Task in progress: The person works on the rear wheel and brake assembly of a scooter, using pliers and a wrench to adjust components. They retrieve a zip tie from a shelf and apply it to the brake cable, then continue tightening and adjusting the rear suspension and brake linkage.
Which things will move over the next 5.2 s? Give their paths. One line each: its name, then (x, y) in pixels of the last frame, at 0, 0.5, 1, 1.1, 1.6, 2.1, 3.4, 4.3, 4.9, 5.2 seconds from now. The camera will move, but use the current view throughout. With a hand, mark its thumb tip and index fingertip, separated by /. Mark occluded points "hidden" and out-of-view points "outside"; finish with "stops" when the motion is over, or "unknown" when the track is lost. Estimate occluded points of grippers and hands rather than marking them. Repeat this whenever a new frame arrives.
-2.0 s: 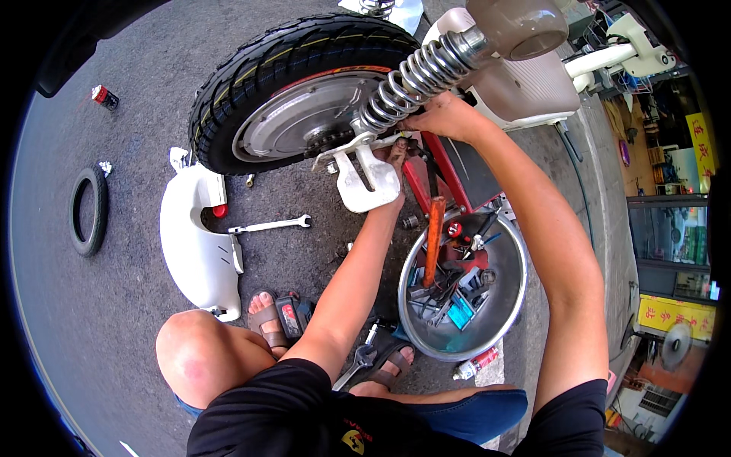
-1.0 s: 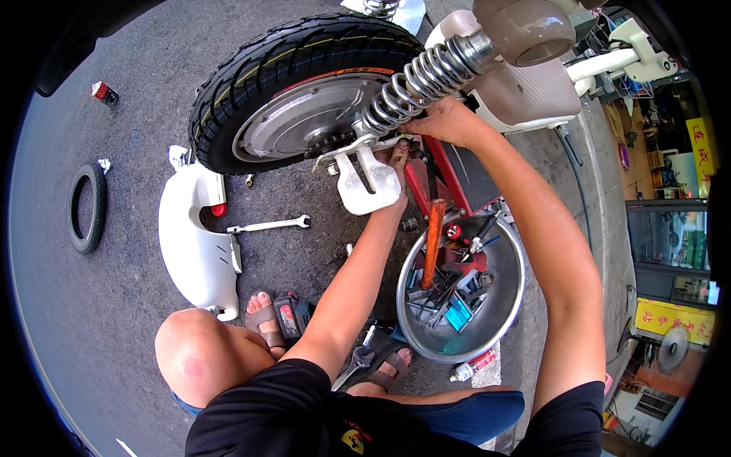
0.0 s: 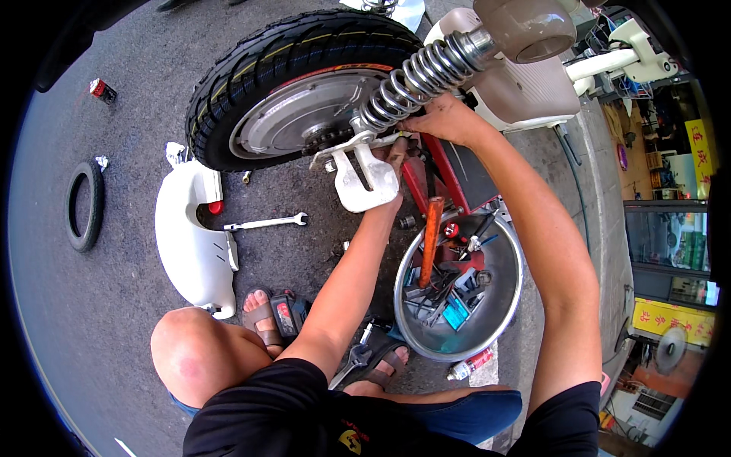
left hand: (401, 140)/(392, 127) (401, 137)/(390, 124) (399, 134)/(388, 124) (398, 134)/(391, 125) (398, 132)/(396, 125) (395, 136)/(399, 127) (358, 140)/(396, 125) (384, 141)/(414, 126) (404, 141)/(421, 125) (413, 143)/(427, 128)
right hand: (401, 125)/(392, 106) (400, 122)/(394, 106) (402, 125)/(391, 105) (405, 126)/(393, 106) (404, 124)/(395, 105) (405, 125)/(398, 106) (416, 130)/(410, 127) (429, 118)/(430, 121) (447, 123)/(440, 119) (443, 137)/(435, 136)

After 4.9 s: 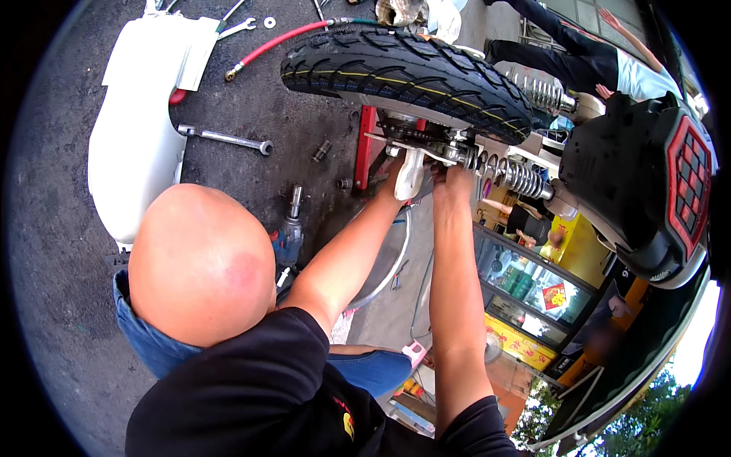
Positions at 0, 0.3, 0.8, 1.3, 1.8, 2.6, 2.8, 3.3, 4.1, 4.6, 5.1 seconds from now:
left hand: (413, 142)/(426, 136) (416, 147)/(427, 140) (421, 145)/(433, 140) (417, 144)/(428, 136) (418, 156)/(432, 146) (280, 199)/(280, 177) (185, 103)/(192, 88) (132, 89)/(139, 61) (185, 116)/(192, 96) (82, 102)/(84, 96) (123, 89)/(125, 97)
right hand: (450, 153)/(448, 148) (448, 165)/(441, 158) (451, 159)/(447, 153) (459, 162)/(456, 156) (462, 166)/(460, 161) (420, 249)/(424, 240) (372, 260)/(372, 254) (338, 266)/(336, 263) (404, 264)/(403, 258) (334, 234)/(334, 219) (310, 248)/(311, 234)

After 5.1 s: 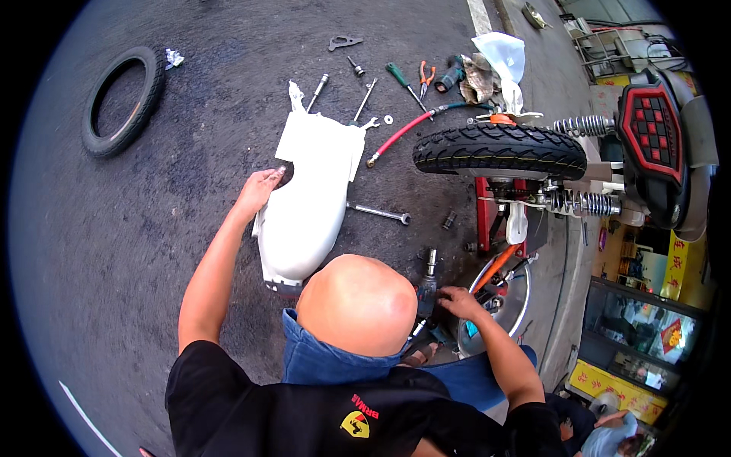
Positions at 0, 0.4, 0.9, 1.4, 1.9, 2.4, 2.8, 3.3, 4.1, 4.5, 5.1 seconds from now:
white plastic fender: (308, 197) (231, 130) (247, 115) stops
metal basin of tools: (497, 303) (497, 303) (497, 303) (497, 303) (497, 303) (490, 306) (483, 312) (481, 313) (521, 309) stops
dirty white rag: (471, 360) (471, 360) (471, 360) (471, 360) (471, 360) (471, 360) (471, 360) (475, 349) (481, 328) (488, 315) (584, 347)
left hand: (281, 172)/(280, 178) (199, 98)/(204, 97) (171, 85)/(174, 77) (430, 240)/(431, 223) (441, 258)/(435, 244) (464, 254)/(460, 247) (446, 266)/(437, 255) (459, 285)/(452, 282) (468, 305)/(462, 304) (467, 283)/(465, 285) (556, 305)/(542, 301)
right hand: (440, 301)/(441, 290) (441, 301)/(443, 294) (454, 303)/(456, 294) (514, 327)/(519, 326) (476, 299)/(484, 293) (501, 314)/(505, 312) (484, 323)/(480, 322) (489, 325)/(486, 324) (471, 331)/(470, 326) (462, 307)/(464, 306) (567, 351)/(574, 340)

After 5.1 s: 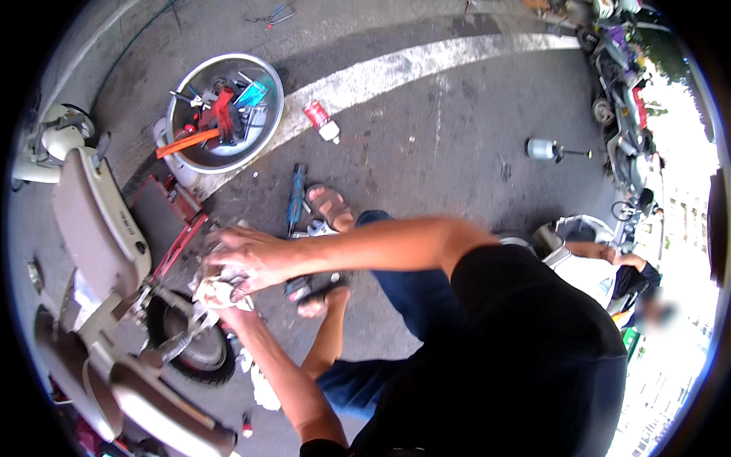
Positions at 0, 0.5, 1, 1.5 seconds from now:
dirty white rag: (222, 288) (320, 349) (386, 347) (421, 206)
left hand: (209, 275)/(212, 256) (342, 360)/(323, 330) (345, 324)/(349, 310) (417, 269)/(396, 261)
right hand: (241, 297)/(220, 270) (272, 284)/(276, 273) (383, 340)/(374, 336) (494, 193)/(494, 192)

